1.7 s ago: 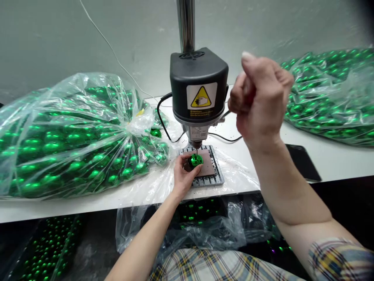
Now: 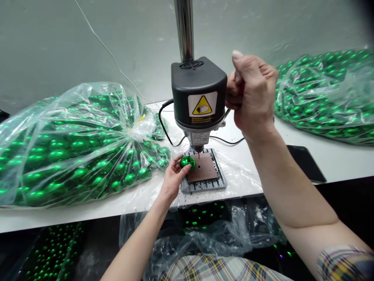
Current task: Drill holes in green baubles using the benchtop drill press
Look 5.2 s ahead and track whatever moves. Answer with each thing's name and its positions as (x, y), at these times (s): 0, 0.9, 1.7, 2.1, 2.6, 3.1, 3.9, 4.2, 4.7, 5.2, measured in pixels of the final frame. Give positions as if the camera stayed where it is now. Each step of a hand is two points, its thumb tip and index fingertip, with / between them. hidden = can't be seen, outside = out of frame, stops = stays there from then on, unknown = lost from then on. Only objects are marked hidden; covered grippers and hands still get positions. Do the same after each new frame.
shiny green bauble: (188, 163) (200, 164) (200, 164) (193, 172) hidden hidden hidden hidden hidden hidden
shiny green bauble: hidden hidden hidden hidden hidden hidden (179, 160) (190, 160) (199, 161) (200, 163)
drill press feed lever with red grip: (231, 105) (234, 108) (230, 136) (232, 109) (230, 108) (230, 108) (232, 109) (234, 109) (233, 110) (234, 113)
left hand: (189, 164)/(184, 156) (205, 170)/(198, 156) (205, 170)/(198, 157) (200, 177)/(194, 167) (166, 157)/(172, 153) unknown
right hand: (236, 39)/(244, 85) (243, 40)/(249, 93) (232, 152)/(249, 165) (235, 54)/(248, 92) (233, 60)/(244, 93) (236, 58)/(246, 93) (242, 55)/(250, 92) (241, 53)/(250, 91) (238, 47)/(251, 89) (242, 59)/(254, 98)

